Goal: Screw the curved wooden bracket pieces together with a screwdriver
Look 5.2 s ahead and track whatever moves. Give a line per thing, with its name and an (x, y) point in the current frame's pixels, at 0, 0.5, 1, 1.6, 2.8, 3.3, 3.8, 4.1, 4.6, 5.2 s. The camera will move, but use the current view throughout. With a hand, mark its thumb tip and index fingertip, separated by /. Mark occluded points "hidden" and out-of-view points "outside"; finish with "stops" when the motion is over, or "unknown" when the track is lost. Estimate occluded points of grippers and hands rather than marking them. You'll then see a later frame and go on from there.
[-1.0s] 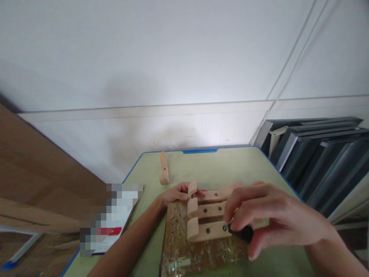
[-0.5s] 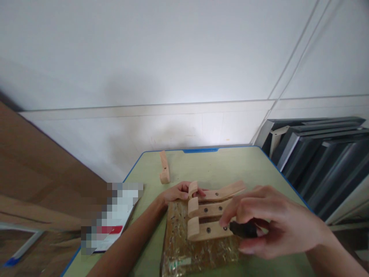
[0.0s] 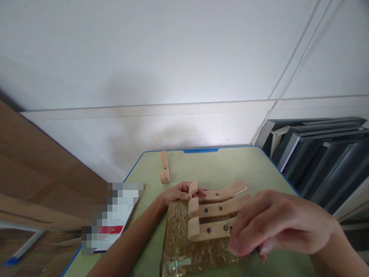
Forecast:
black-handled screwdriver: (238, 232) (241, 234) (242, 232) (240, 227) (235, 231) (241, 233) (243, 229) (235, 227) (239, 227) (245, 228)
right hand: (262, 254)/(236, 258) (257, 257)/(234, 244) (250, 257)/(235, 234) (248, 263)/(236, 233) (256, 259)/(237, 253) (256, 261)/(241, 243) (248, 257)/(246, 240) (251, 255)/(245, 247) (256, 240)/(238, 248) (256, 257)/(245, 233)

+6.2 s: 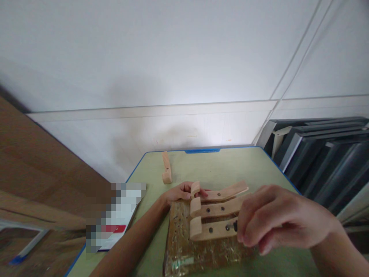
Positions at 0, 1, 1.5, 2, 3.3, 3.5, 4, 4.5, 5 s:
black-handled screwdriver: (237, 226) (243, 226) (233, 226) (232, 219) (229, 227) (231, 223) (232, 220) (231, 217) (231, 216)
left hand: (195, 195)/(203, 194) (195, 197)/(203, 195) (193, 199)/(202, 197) (190, 202)/(202, 198) stops
right hand: (262, 255)/(248, 255) (263, 244)/(246, 224) (246, 233)/(229, 226) (239, 225)/(234, 214) (259, 223)/(233, 228) (256, 219)/(232, 225) (249, 211)/(227, 217) (243, 214)/(226, 208) (238, 214)/(231, 205)

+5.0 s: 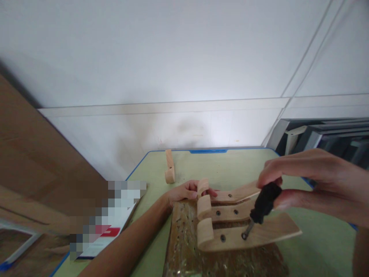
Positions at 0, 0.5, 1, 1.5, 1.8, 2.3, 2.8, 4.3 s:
black-handled screwdriver: (263, 207) (265, 206) (268, 204) (269, 209) (268, 209) (270, 210) (269, 209) (273, 218)

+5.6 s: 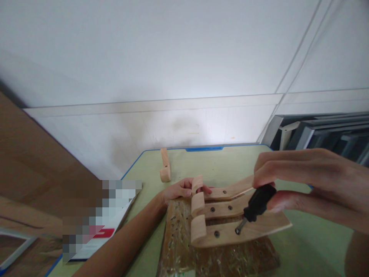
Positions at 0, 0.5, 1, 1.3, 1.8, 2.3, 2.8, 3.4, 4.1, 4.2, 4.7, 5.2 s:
black-handled screwdriver: (257, 204) (260, 207) (256, 206) (253, 218) (257, 218) (260, 221) (262, 217) (261, 216) (256, 210) (257, 211) (260, 218) (262, 218)
right hand: (271, 212)/(253, 197) (262, 201)/(277, 201) (269, 209)/(252, 205) (324, 227)/(272, 236) (314, 209)/(271, 222) (297, 226)/(266, 222) (285, 228)/(267, 221) (282, 241)/(273, 220) (271, 225)/(255, 207) (277, 223)/(253, 211) (297, 210)/(266, 213) (293, 227)/(264, 220)

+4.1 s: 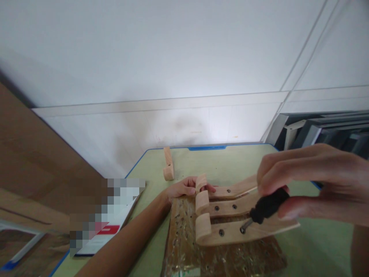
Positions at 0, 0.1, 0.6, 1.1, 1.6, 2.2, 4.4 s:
black-handled screwdriver: (266, 207) (267, 208) (271, 214) (273, 215) (269, 205) (263, 198) hidden
right hand: (282, 222)/(265, 204) (289, 220)/(264, 207) (310, 207)/(278, 209) (306, 224)/(277, 216) (295, 203)/(264, 200) (283, 211)/(266, 198) unknown

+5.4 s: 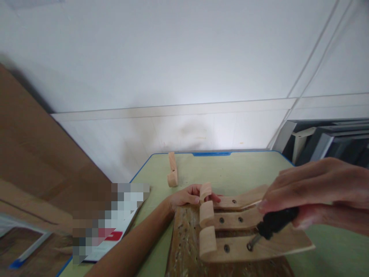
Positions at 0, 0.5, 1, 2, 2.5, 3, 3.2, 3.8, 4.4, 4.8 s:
right hand: (296, 227)/(261, 214) (299, 243)/(270, 223) (287, 233)/(283, 219) (278, 229)/(302, 211) (269, 211)/(304, 213) (269, 203)/(305, 212) (269, 208)/(277, 215) (313, 228)/(272, 228) (301, 228)/(266, 219) (300, 237)/(272, 224)

